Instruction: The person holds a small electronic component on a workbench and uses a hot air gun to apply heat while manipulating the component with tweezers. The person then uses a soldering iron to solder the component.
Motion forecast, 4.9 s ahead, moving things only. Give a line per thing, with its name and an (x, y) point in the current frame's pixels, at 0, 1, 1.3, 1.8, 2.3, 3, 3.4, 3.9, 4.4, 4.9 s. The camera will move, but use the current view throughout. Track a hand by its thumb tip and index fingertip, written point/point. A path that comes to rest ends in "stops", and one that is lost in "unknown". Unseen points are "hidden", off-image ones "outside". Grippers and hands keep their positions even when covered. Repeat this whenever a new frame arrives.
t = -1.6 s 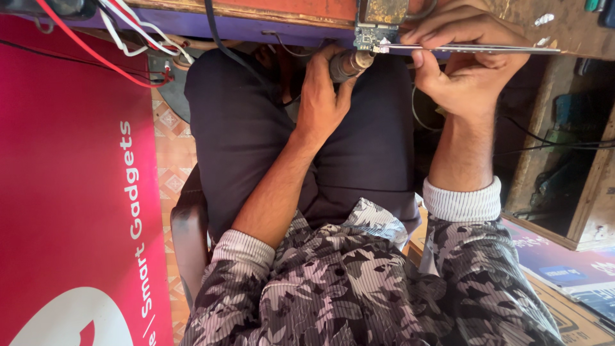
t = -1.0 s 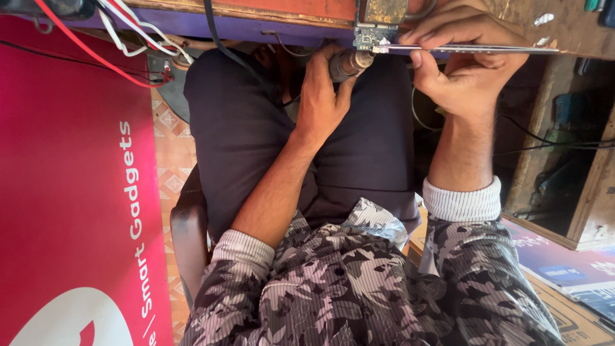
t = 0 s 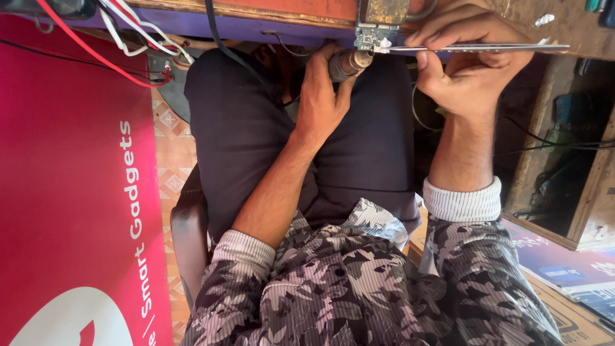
right hand: (414, 42)/(435, 37) (408, 49)/(430, 39) stops

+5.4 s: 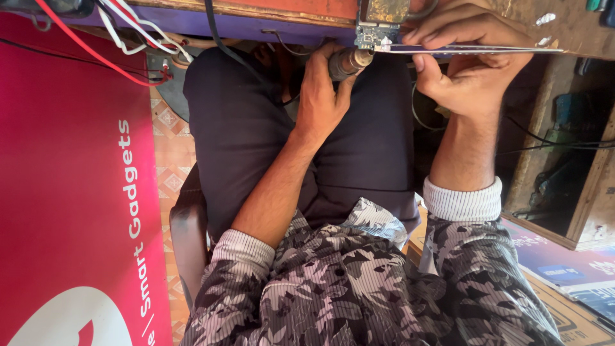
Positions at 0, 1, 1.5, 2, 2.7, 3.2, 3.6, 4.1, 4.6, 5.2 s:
right hand: (409, 47)/(431, 37) (409, 48)/(431, 37) (408, 49)/(430, 39) (408, 47)/(431, 37) (411, 48)/(433, 36) (424, 45)/(441, 35) (422, 45)/(440, 38) (416, 46)/(434, 41) stops

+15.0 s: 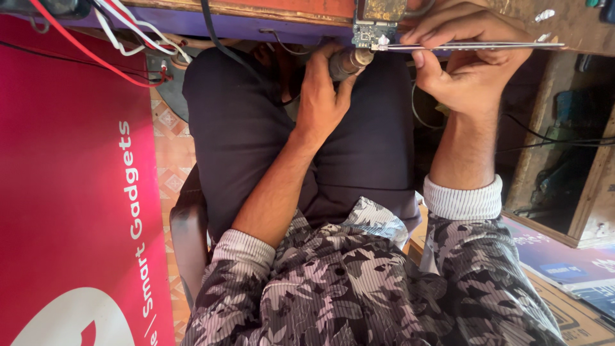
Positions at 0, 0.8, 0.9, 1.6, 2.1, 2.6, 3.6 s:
hot air gun: (345, 63) (343, 63) (344, 63) (345, 63) (354, 83) (361, 95) (374, 108)
long metal tweezers: (473, 45) (475, 45) (475, 44) (476, 43) (483, 40) (521, 66) (417, 157)
left hand: (354, 72)/(335, 47) (356, 71)/(334, 46) (356, 70)/(335, 47) (356, 71)/(335, 47) (361, 93)/(345, 69) (372, 113)/(309, 60) (405, 137)/(389, 90)
right hand: (412, 45)/(430, 37) (415, 45)/(432, 37) (416, 43)/(432, 35) (414, 42)/(430, 35) (419, 39)/(439, 28) (465, 65)/(491, 52) (375, 175)/(405, 147)

